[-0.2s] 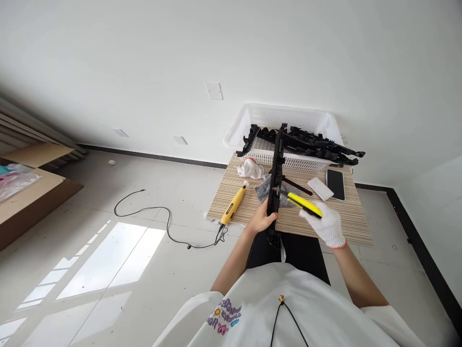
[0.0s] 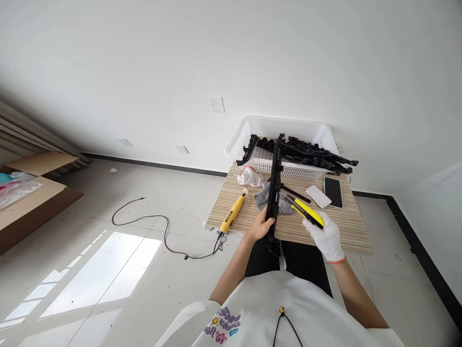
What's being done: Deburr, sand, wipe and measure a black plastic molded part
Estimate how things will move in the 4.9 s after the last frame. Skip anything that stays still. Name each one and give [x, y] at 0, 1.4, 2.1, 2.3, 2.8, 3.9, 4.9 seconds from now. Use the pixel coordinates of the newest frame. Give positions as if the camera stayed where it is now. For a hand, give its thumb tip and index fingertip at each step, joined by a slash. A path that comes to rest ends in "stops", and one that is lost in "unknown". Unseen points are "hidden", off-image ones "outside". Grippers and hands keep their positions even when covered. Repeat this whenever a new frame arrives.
long black plastic molded part: [274, 191] [275, 184] [274, 179] stops
yellow utility knife: [306, 211] [295, 225] [298, 228] [299, 229] [299, 230] [294, 239] [300, 225]
left hand: [275, 219]/[277, 215] [267, 207]/[271, 211] [268, 207]/[271, 199] [267, 207]/[271, 200] [268, 207]/[271, 199] [268, 204]/[276, 205] [267, 204]/[276, 205]
right hand: [304, 220]/[307, 214] [296, 231]/[295, 222] [296, 239]/[293, 228] [297, 242]/[293, 231] [297, 241]/[295, 230] [299, 244]/[295, 234] [297, 235]/[295, 227]

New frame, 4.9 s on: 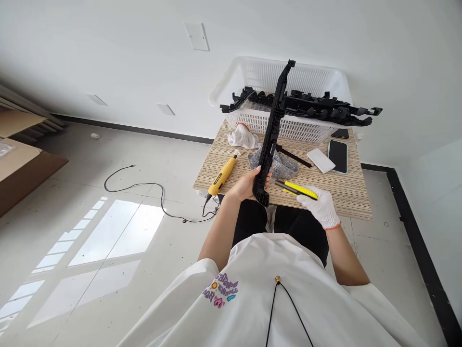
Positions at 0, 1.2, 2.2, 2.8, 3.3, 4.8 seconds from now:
long black plastic molded part: [271, 134] [266, 131] [264, 129] [263, 132] [262, 136] [258, 142]
yellow utility knife: [298, 190] [293, 190] [287, 196] [288, 198] [289, 199] [288, 195]

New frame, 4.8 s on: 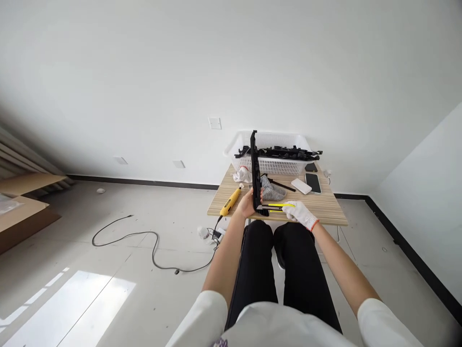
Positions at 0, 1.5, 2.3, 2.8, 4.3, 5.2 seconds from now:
long black plastic molded part: [256, 173] [265, 178] [264, 178] [255, 183] [263, 187] [263, 189]
yellow utility knife: [280, 206] [278, 199] [281, 178] [285, 191] [291, 189] [284, 195]
left hand: [255, 187]/[263, 187] [259, 194]/[265, 201] [263, 196]/[262, 199] [264, 201]/[260, 202] [263, 201]/[270, 200] [261, 202]/[268, 205]
right hand: [283, 206]/[286, 207] [282, 201]/[283, 199] [283, 185]/[282, 183] [291, 191]/[294, 204] [292, 196]/[296, 202] [289, 199]/[293, 204]

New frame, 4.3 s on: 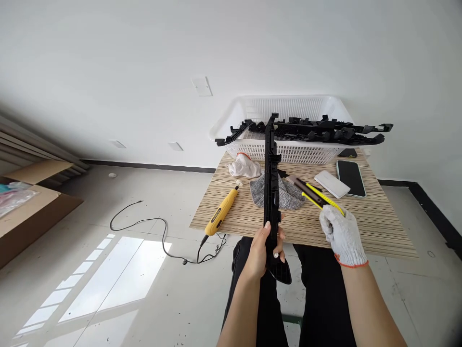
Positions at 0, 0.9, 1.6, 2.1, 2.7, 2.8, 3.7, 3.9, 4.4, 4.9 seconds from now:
yellow utility knife: [318, 198] [306, 206] [299, 212] [300, 213] [304, 202] [299, 214] [305, 201] [300, 204] stops
left hand: [271, 222]/[282, 214] [267, 222]/[279, 220] [267, 221]/[276, 225] stops
right hand: [319, 210]/[327, 222] [314, 217]/[323, 225] [307, 218]/[314, 222] [310, 216]/[322, 228] [312, 212]/[321, 227] [307, 217]/[317, 229] [315, 207]/[321, 227] [311, 210]/[319, 227] stops

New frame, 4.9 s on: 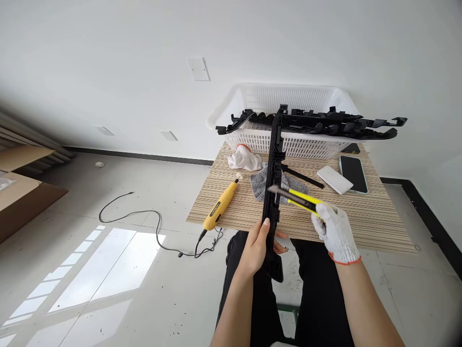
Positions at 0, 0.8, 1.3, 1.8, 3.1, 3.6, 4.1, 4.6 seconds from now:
long black plastic molded part: [273, 190] [274, 190] [274, 190] [274, 195] [271, 179] [268, 180] [271, 179] [278, 180]
yellow utility knife: [302, 200] [305, 197] [306, 197] [301, 200] [300, 187] [301, 193] [304, 190] [305, 193]
left hand: [268, 217]/[277, 222] [269, 218]/[277, 224] [269, 218]/[278, 223] [271, 221]/[276, 217] [271, 227]/[271, 209] [267, 223]/[263, 204] [271, 223]/[264, 204] [272, 221]/[267, 206]
right hand: [315, 206]/[323, 223] [317, 206]/[324, 223] [318, 203]/[323, 221] [320, 199]/[319, 225] [299, 192]/[301, 198] [302, 193]/[305, 197] [303, 193]/[306, 198] [305, 197]/[307, 201]

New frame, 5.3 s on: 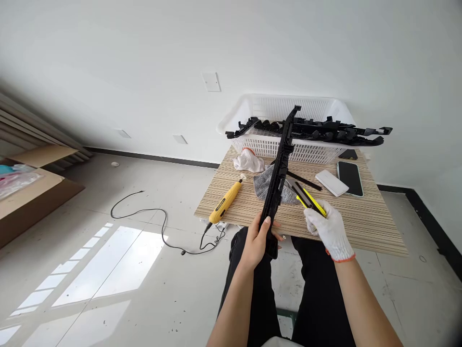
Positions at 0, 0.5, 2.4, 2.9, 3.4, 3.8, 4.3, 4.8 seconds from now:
long black plastic molded part: [276, 182] [276, 181] [282, 177] [280, 178] [282, 180] [270, 193] [270, 188] [276, 191]
yellow utility knife: [308, 200] [305, 199] [287, 202] [284, 202] [291, 199] [287, 202] [309, 197] [314, 192]
right hand: [307, 202]/[311, 202] [304, 204]/[309, 201] [281, 218]/[284, 214] [282, 218]/[282, 211] [286, 213]/[285, 210] [284, 212]/[284, 212] [301, 205]/[302, 203] [305, 203]/[307, 203]

